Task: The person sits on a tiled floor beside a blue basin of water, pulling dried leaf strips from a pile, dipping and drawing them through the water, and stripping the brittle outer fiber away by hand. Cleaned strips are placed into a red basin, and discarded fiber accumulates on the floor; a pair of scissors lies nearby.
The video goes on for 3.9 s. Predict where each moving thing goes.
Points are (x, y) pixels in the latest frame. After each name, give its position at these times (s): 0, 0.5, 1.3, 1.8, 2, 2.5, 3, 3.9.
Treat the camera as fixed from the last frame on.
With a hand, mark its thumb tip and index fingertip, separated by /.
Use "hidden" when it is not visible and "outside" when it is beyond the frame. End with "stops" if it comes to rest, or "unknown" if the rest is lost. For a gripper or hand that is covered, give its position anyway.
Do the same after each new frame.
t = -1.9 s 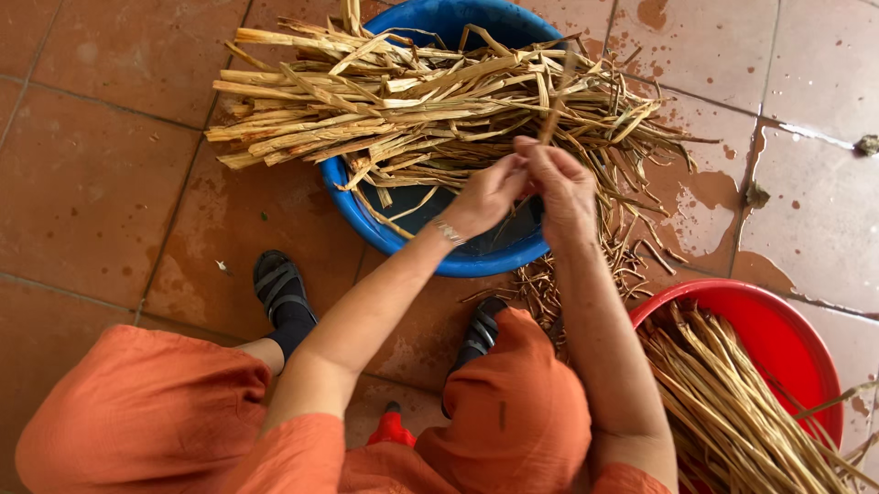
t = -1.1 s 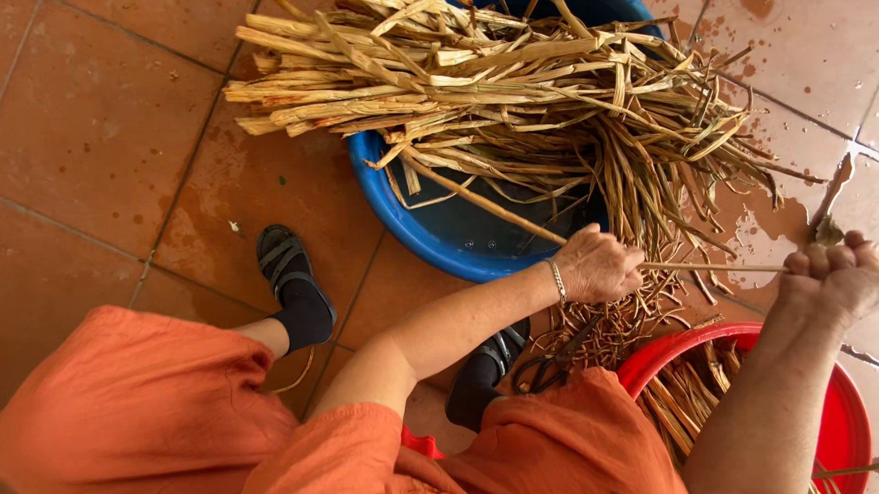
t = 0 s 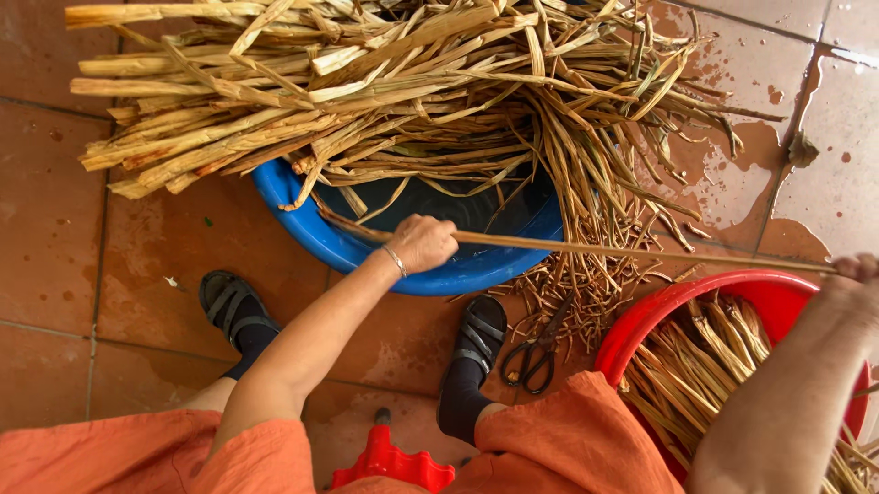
bunch of dried leaf strips: (577, 247) (568, 228) (549, 197) (563, 211) (570, 215) (579, 211) (553, 234) (588, 244)
left hand: (446, 236)/(440, 242) (454, 220)/(457, 222) (539, 195)/(533, 225) (497, 234)/(490, 258) (477, 241)/(470, 262) (399, 237)/(386, 231) (438, 165)/(442, 161) (575, 249)/(558, 261)
right hand: outside/(875, 244) (813, 181)/(807, 191) (602, 130)/(581, 151) (698, 143)/(671, 153) (705, 151)/(686, 166) (708, 173)/(679, 164) (609, 189)/(605, 171) (679, 203)/(653, 215)

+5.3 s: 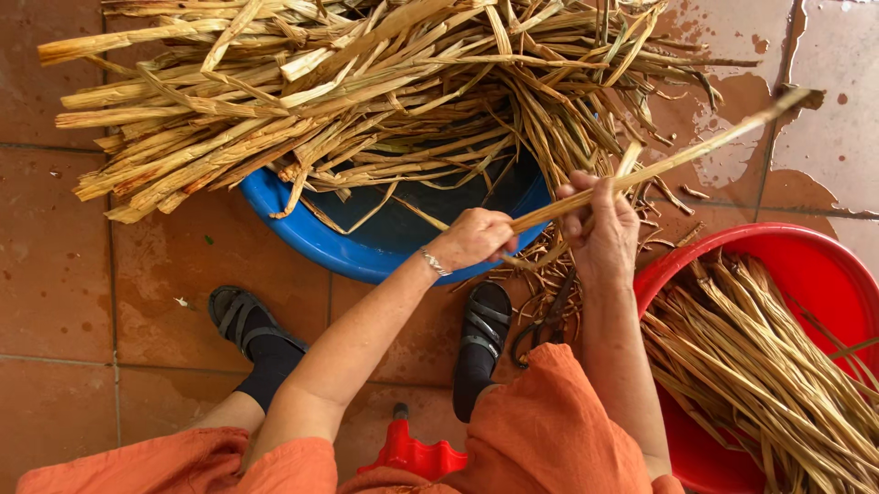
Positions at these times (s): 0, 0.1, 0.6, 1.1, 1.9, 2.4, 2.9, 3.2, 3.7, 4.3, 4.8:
bunch of dried leaf strips: (563, 207) (567, 209) (579, 211) (564, 200) (528, 196) (549, 202) (513, 215) (557, 213) (573, 225) (584, 212) (583, 211)
left hand: (506, 228)/(508, 249) (518, 231)/(519, 256) (486, 247)/(487, 271) (464, 231)/(465, 245) (398, 241)/(410, 229) (418, 183)/(419, 178) (445, 213)/(446, 206) (535, 208)/(528, 217) (526, 237)/(514, 249) (441, 234)/(437, 239) (409, 220)/(412, 224)
right hand: (614, 181)/(589, 187) (624, 171)/(596, 182) (661, 163)/(645, 167) (655, 160)/(632, 171) (494, 196)/(482, 201) (537, 186)/(507, 193) (496, 190)/(477, 182) (552, 178)/(528, 178) (682, 174)/(663, 176) (717, 173)/(700, 171) (712, 167)/(687, 163)

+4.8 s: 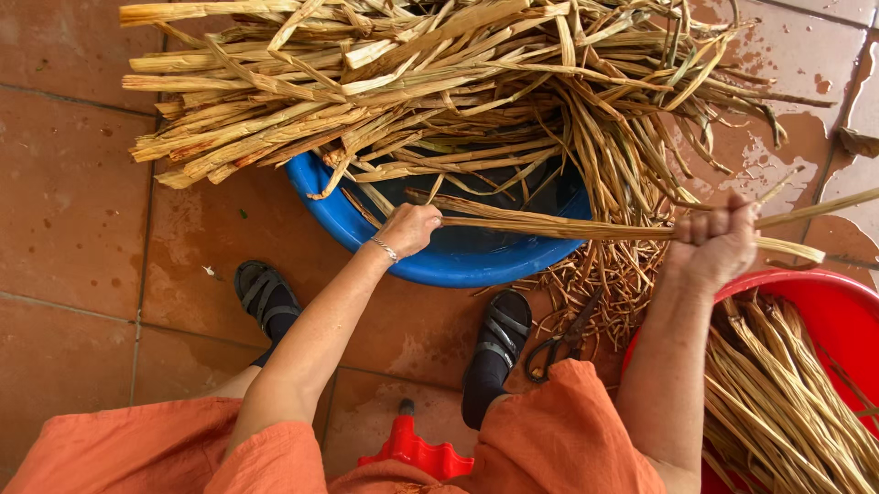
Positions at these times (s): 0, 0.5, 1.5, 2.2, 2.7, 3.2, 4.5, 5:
bunch of dried leaf strips: (618, 232) (580, 231) (573, 222) (648, 209) (631, 222) (609, 215) (618, 237) (593, 192)
dried leaf strip: hidden hidden (417, 189) (545, 224) (585, 204) (572, 235) hidden hidden
left hand: (439, 219)/(440, 223) (418, 221)/(409, 222) (413, 197)/(417, 193) (461, 260)/(463, 247) (596, 206)/(589, 205) (560, 245)/(546, 258) (526, 202)/(531, 220) (556, 203)/(553, 231)
right hand: (761, 204)/(735, 197) (628, 186)/(617, 185) (562, 195)/(530, 192) (679, 155)/(664, 134) (622, 185)/(607, 174) (694, 165)/(673, 166) (698, 163)/(696, 167) (625, 152)/(611, 161)

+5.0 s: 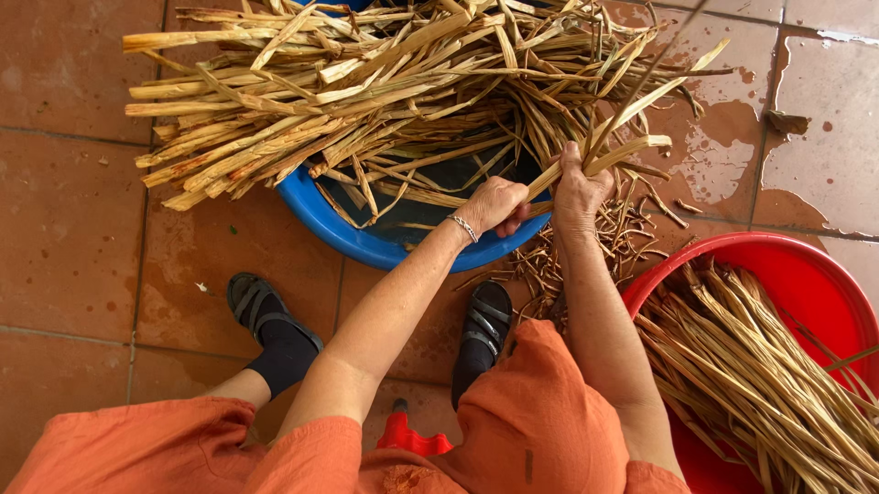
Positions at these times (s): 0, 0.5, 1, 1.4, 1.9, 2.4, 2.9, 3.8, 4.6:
bunch of dried leaf strips: (552, 178) (577, 185) (619, 182) (547, 192) (540, 186) (533, 189) (496, 189) (502, 182) (484, 134)
dried leaf strip: hidden hidden hidden hidden (360, 93) (430, 189) (457, 263) (395, 171) (450, 191)
left hand: (520, 191)/(521, 217) (494, 220)/(490, 241) (426, 215)/(429, 197) (427, 246)/(430, 241) (379, 108)/(386, 90) (416, 195)/(419, 197) (421, 315)/(414, 298) (399, 190)/(415, 175) (423, 210)/(436, 238)
right hand: (576, 140)/(565, 150) (641, 135)/(642, 143) (743, 131)/(727, 137) (519, 190)/(515, 186) (528, 167)/(523, 162) (512, 173)/(494, 171) (458, 184)/(455, 180) (471, 148)/(443, 155) (484, 91)/(473, 106)

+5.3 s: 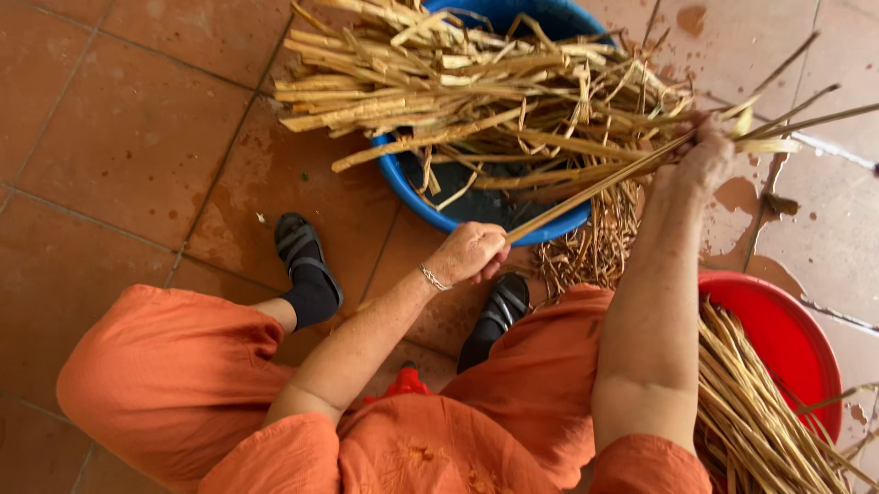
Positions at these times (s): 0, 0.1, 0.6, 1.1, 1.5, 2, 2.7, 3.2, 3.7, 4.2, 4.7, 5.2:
bunch of dried leaf strips: (659, 154) (664, 157) (687, 183) (574, 179) (581, 161) (593, 170) (589, 155) (599, 156) (608, 154) (616, 152) (590, 162) (613, 159)
dried leaf strip: (591, 192) (603, 193) (627, 203) hidden hidden hidden hidden hidden hidden hidden hidden hidden
dried leaf strip: (453, 134) (453, 134) (453, 134) (453, 134) (453, 134) (453, 134) (453, 134) (453, 134) (453, 134) (453, 134) (453, 134) (478, 146)
left hand: (498, 237)/(499, 260) (495, 243)/(496, 267) (490, 252)/(490, 273) (551, 174)/(560, 198) (559, 175)/(563, 199) (547, 210)/(551, 233) (541, 194)/(549, 217) (545, 207)/(551, 229) (515, 226)/(523, 244) (503, 200)/(506, 218) (456, 174)/(461, 171) (442, 174)/(446, 173)
right hand: (717, 112)/(710, 110) (732, 119)/(727, 116) (793, 139)/(775, 135) (561, 150)/(561, 165) (593, 123)/(589, 138) (642, 106)/(635, 122) (610, 109)/(588, 116) (639, 108)/(624, 113) (656, 110)/(640, 109) (685, 105)/(663, 111) (594, 135)/(593, 135) (619, 116)/(610, 127)

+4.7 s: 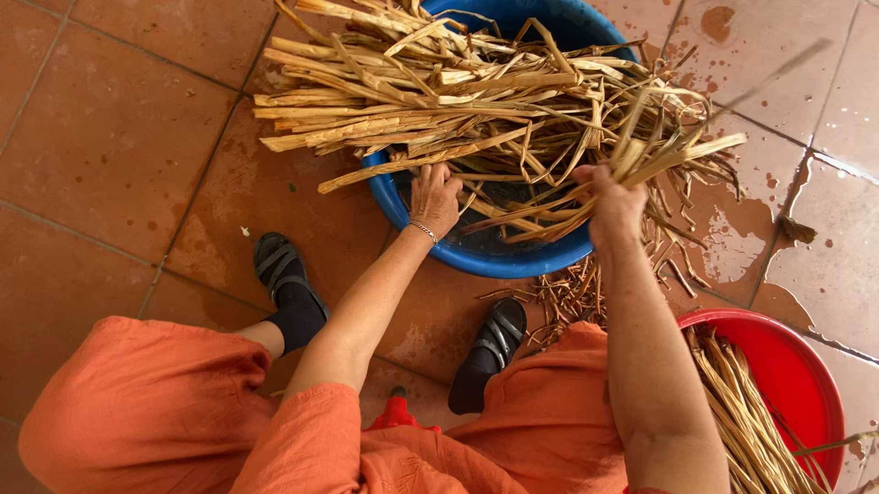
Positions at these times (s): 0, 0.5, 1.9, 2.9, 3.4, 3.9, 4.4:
bunch of dried leaf strips: (597, 189) (623, 190) (619, 150) (653, 177) (676, 198) (618, 182) (618, 175)
dried leaf strip: (450, 154) (478, 169) (549, 206) (598, 230) (607, 244) hidden hidden
left hand: (453, 192)/(460, 188) (438, 193)/(443, 191) (551, 168)/(550, 199) (481, 277)/(480, 301) (445, 295)/(447, 313) (545, 225)/(552, 239) (546, 230)/(549, 249)
right hand: (604, 162)/(603, 161) (633, 145)/(621, 154) (613, 124)/(590, 137) (736, 133)/(717, 136) (805, 168)/(787, 159) (644, 136)/(626, 131) (649, 130)/(643, 129)

